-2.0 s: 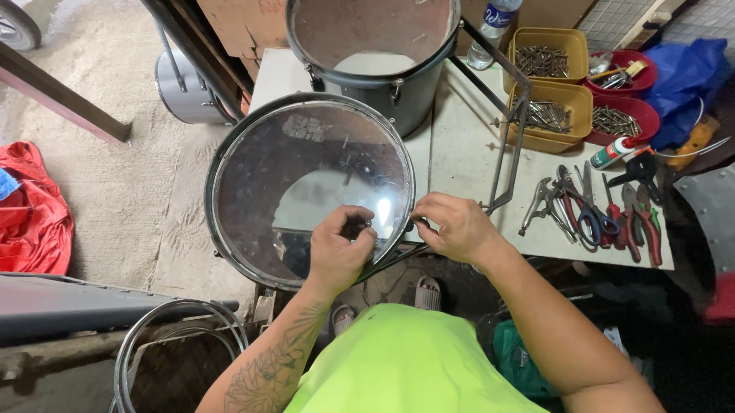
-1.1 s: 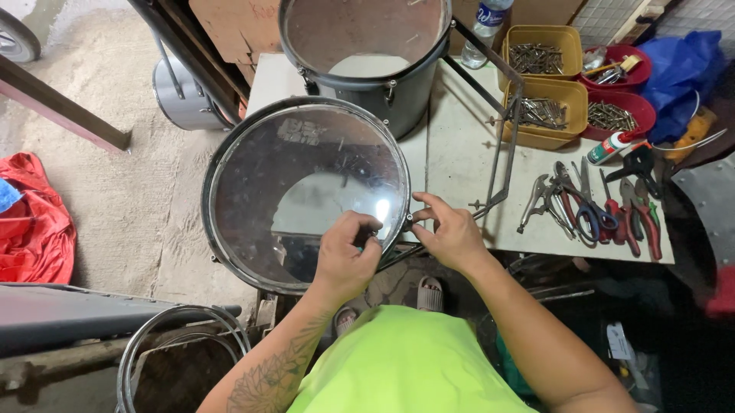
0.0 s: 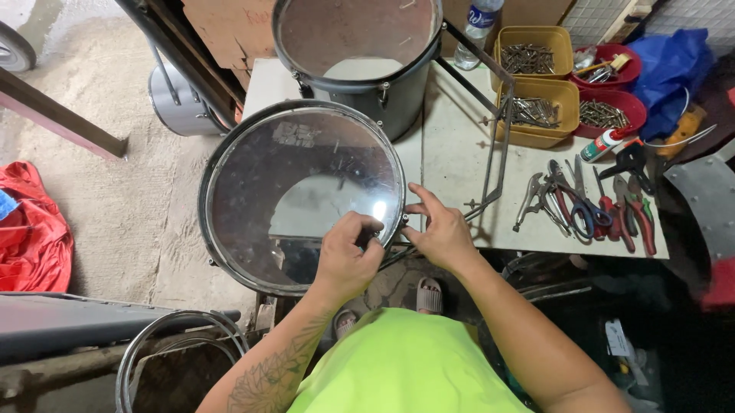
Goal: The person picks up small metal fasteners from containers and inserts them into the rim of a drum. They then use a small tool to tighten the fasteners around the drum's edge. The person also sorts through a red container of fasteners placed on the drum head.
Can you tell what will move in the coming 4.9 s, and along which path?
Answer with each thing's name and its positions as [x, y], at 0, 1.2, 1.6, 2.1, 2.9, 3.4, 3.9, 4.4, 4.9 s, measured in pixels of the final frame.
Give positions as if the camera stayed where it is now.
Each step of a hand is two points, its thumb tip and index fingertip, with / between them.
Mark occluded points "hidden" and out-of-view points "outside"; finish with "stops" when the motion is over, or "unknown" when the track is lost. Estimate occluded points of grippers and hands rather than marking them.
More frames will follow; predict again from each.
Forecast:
small metal tightening key: [410, 218] [436, 215] [439, 212] [408, 209] [409, 211] [418, 211] [417, 220] [398, 212] [414, 230]
left hand: [373, 240]/[379, 228] [373, 240]/[379, 227] [371, 240]/[379, 230] [406, 223]/[405, 209] [403, 221]/[406, 213] [404, 222]/[405, 213] [393, 226]/[405, 216] [354, 241]/[361, 231] [372, 247]/[371, 245]
right hand: [408, 232]/[409, 186] [431, 225]/[424, 193] [430, 216]/[427, 185] [418, 204]/[416, 179] [417, 205]/[413, 182] [427, 208]/[421, 205] [420, 224]/[419, 221] [387, 215]/[388, 206] [415, 237]/[411, 231]

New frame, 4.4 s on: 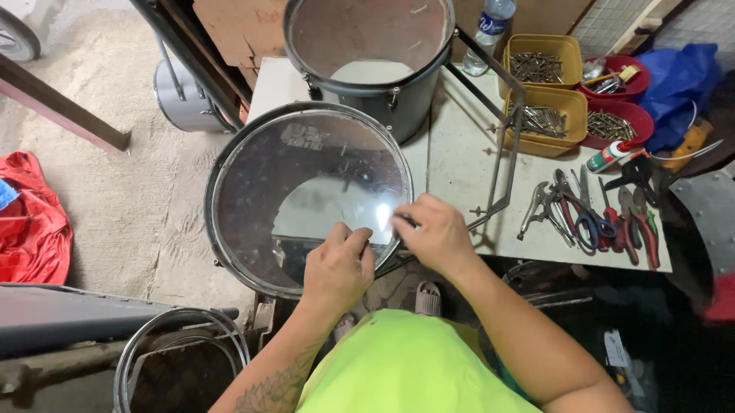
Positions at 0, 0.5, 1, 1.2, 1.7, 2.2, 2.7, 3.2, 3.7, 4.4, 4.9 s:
small metal tightening key: [405, 219] [421, 237] [414, 216] [423, 224] [412, 206] [417, 231] [411, 204] [420, 233] [417, 211] [413, 210] [420, 233]
left hand: [361, 246]/[367, 237] [378, 254]/[377, 251] [377, 256]/[374, 250] [378, 256]/[374, 251] [387, 264]/[378, 256] [387, 264]/[380, 258] [391, 274]/[381, 260] [386, 266]/[381, 262] stops
right hand: [394, 222]/[396, 213] [422, 245]/[419, 238] [413, 206]/[413, 200] [432, 227]/[427, 225] [404, 211]/[414, 195] [420, 240]/[418, 231] [393, 204]/[407, 191] [427, 244]/[425, 237] [415, 197]/[418, 193] [391, 214]/[415, 194] [427, 243]/[424, 238]

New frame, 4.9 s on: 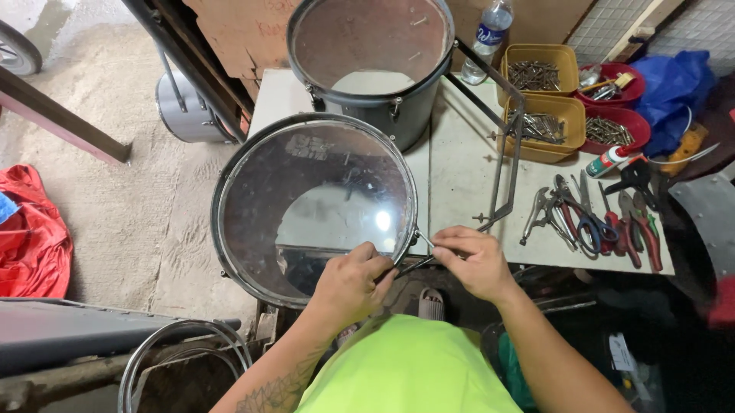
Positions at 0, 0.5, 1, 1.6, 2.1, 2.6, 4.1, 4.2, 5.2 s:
small metal tightening key: [426, 240] [418, 215] [423, 238] [409, 224] [412, 227] [418, 231] [545, 239] [558, 232] hidden
small metal bolt: hidden hidden hidden hidden hidden [412, 237] hidden hidden [560, 130]
left hand: [393, 273]/[389, 269] [393, 272]/[388, 269] [394, 272]/[389, 268] [393, 271]/[388, 270] [398, 274]/[390, 266] [407, 238]/[409, 224] [550, 227]/[576, 206] [563, 215]/[581, 200] [498, 205]/[495, 192]
right hand: [433, 250]/[430, 245] [413, 209]/[420, 196] [426, 253]/[423, 239] [407, 220]/[421, 199] [414, 232]/[414, 223] [420, 229]/[418, 224] [543, 245]/[532, 235] [542, 234]/[535, 225] [561, 131]/[556, 131]

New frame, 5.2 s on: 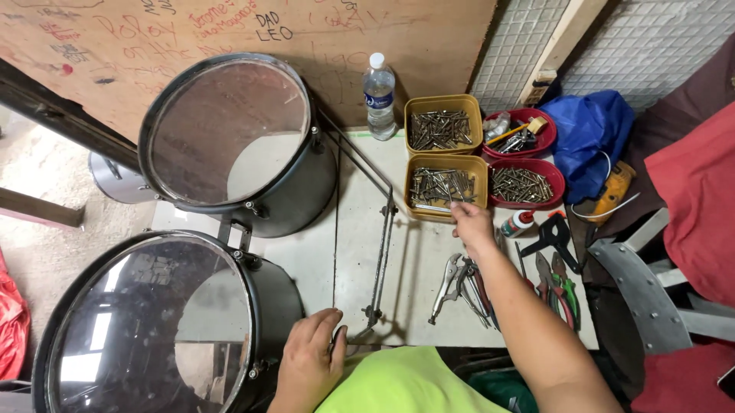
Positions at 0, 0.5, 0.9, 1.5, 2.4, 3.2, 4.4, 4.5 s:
red oval container of bolts: [524, 185] [524, 185] [524, 185] [524, 185] [519, 184] [543, 178] [181, 360] [173, 363]
small metal bolt: [452, 203] [449, 179] [446, 174] [432, 176] hidden hidden hidden hidden
left hand: [343, 332]/[340, 316] [342, 329]/[339, 315] [341, 329]/[338, 315] [342, 329]/[339, 315] [341, 329]/[340, 314] [341, 325]/[342, 310] [107, 381]/[130, 368] [109, 372]/[129, 366]
right hand: [452, 206]/[450, 203] [450, 193]/[446, 189] [445, 176]/[446, 172] [430, 177]/[433, 173] [533, 166]/[542, 167] [584, 192]/[592, 193] [218, 358]/[246, 369] [198, 368]/[231, 376]

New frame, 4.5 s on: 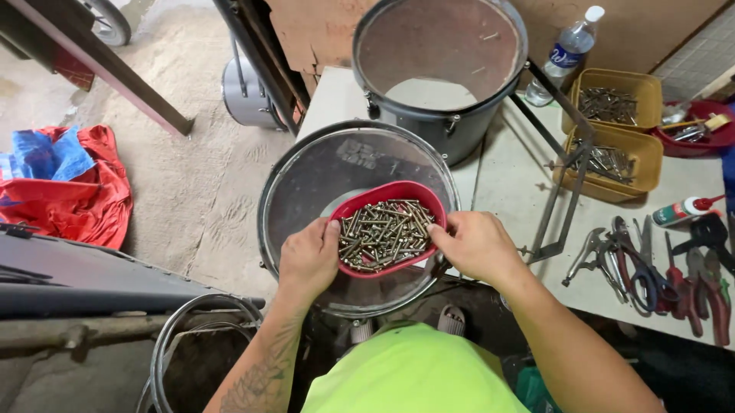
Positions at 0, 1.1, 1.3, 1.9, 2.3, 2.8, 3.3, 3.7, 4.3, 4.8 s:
small metal tightening key: hidden hidden hidden [468, 213] [480, 227] stops
left hand: [335, 222]/[336, 227] [365, 234]/[368, 233] [368, 237]/[370, 236] [352, 220]/[346, 197] [391, 218]/[405, 211] [393, 225]/[392, 230] [390, 224]/[391, 224] [385, 235]/[384, 219] [378, 247]/[382, 243] [329, 214]/[324, 204]
right hand: [430, 232]/[452, 250] [413, 213]/[407, 201] [417, 206]/[413, 191] [449, 212]/[444, 203] [464, 223]/[460, 215] [472, 223]/[469, 215] stops

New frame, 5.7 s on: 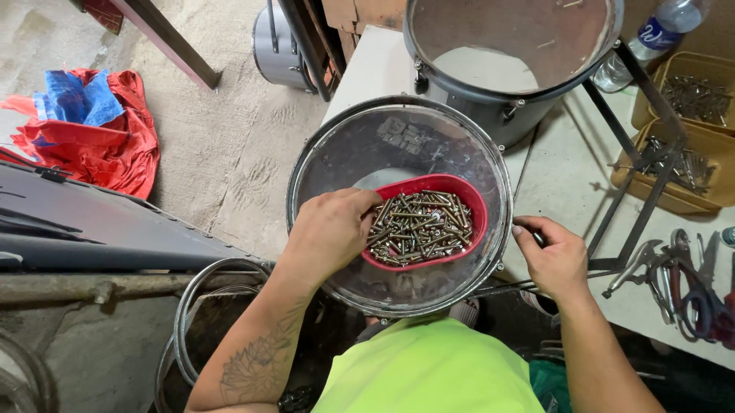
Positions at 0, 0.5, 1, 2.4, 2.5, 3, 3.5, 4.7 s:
left hand: [369, 213]/[377, 205] [394, 238]/[417, 233] [390, 247]/[399, 229] [372, 244]/[368, 246] [370, 241]/[369, 240] [423, 235]/[423, 216] [371, 208]/[364, 194] [419, 212]/[427, 212]

